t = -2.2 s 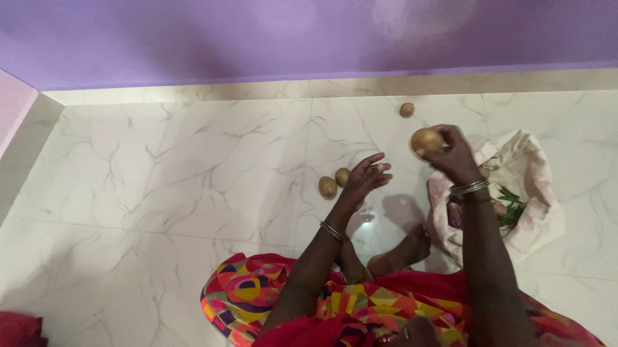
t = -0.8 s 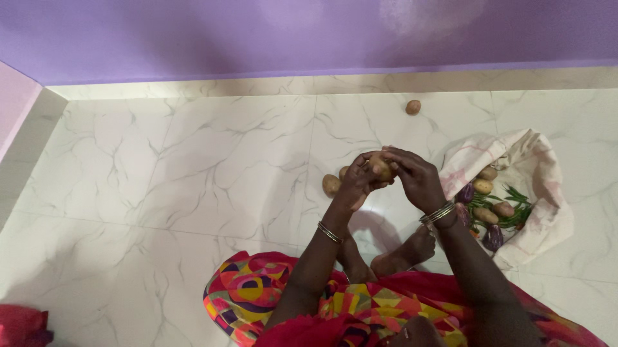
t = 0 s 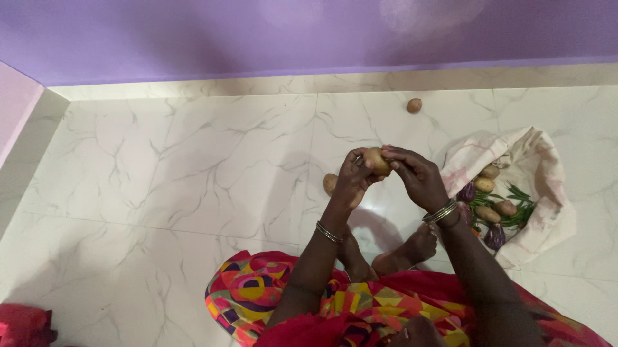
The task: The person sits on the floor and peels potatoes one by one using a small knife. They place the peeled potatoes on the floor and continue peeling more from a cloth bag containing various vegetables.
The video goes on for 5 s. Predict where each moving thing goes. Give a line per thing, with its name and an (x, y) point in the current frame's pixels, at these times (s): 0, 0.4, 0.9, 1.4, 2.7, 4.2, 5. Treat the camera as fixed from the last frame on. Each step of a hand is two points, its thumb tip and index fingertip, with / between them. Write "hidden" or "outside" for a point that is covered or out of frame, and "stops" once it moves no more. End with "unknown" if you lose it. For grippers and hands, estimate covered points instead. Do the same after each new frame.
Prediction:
large yellow-brown potato: (378, 162) (383, 163) (387, 170) (381, 163) (383, 164) (372, 161) (382, 166)
small metal peeling blade: hidden hidden (395, 155) (395, 155) (395, 150) (377, 162) (390, 155)
left hand: (369, 160)/(369, 151) (373, 165)/(379, 147) (378, 172)/(382, 153) (364, 161)/(377, 148) (361, 155)/(376, 147) (353, 151)/(377, 159) (362, 157)/(386, 153)
right hand: (393, 164)/(385, 154) (396, 163)/(389, 152) (400, 159)/(400, 148) (400, 159)/(398, 152) (400, 164)/(395, 141) (390, 173)/(378, 160) (401, 164)/(391, 149)

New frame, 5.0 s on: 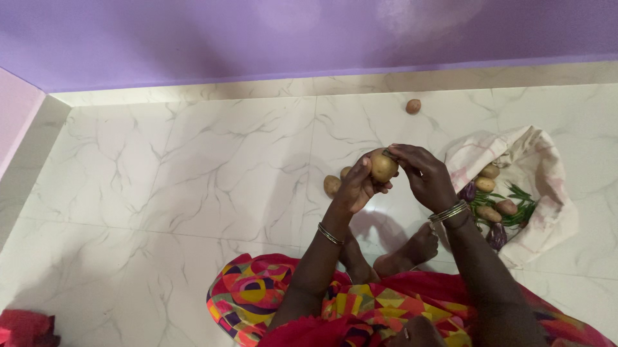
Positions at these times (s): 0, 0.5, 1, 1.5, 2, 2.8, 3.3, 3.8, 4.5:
large yellow-brown potato: (382, 166) (383, 164) (387, 168) (382, 163) (378, 159) (384, 166) (381, 157) (379, 163) (373, 158)
left hand: (362, 157)/(385, 153) (379, 169)/(379, 144) (393, 182)/(382, 150) (381, 174)/(372, 146) (377, 167)/(370, 142) (377, 169)/(382, 144) (364, 161)/(372, 143) (375, 169)/(383, 150) (360, 160)/(375, 143)

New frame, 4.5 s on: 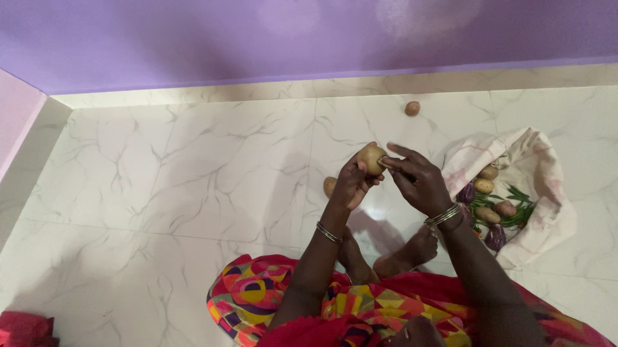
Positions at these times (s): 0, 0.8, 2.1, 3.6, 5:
large yellow-brown potato: (372, 160) (375, 159) (377, 162) (374, 157) (385, 166)
small metal peeling blade: (382, 161) (390, 159) (393, 160) (388, 159) (393, 153)
left hand: (360, 163)/(374, 145) (366, 168)/(369, 141) (376, 176)/(370, 151) (374, 168)/(365, 141) (383, 183)/(380, 149)
right hand: (392, 172)/(384, 159) (397, 164)/(391, 155) (401, 164)/(393, 156) (397, 165)/(388, 155) (399, 162)/(391, 148)

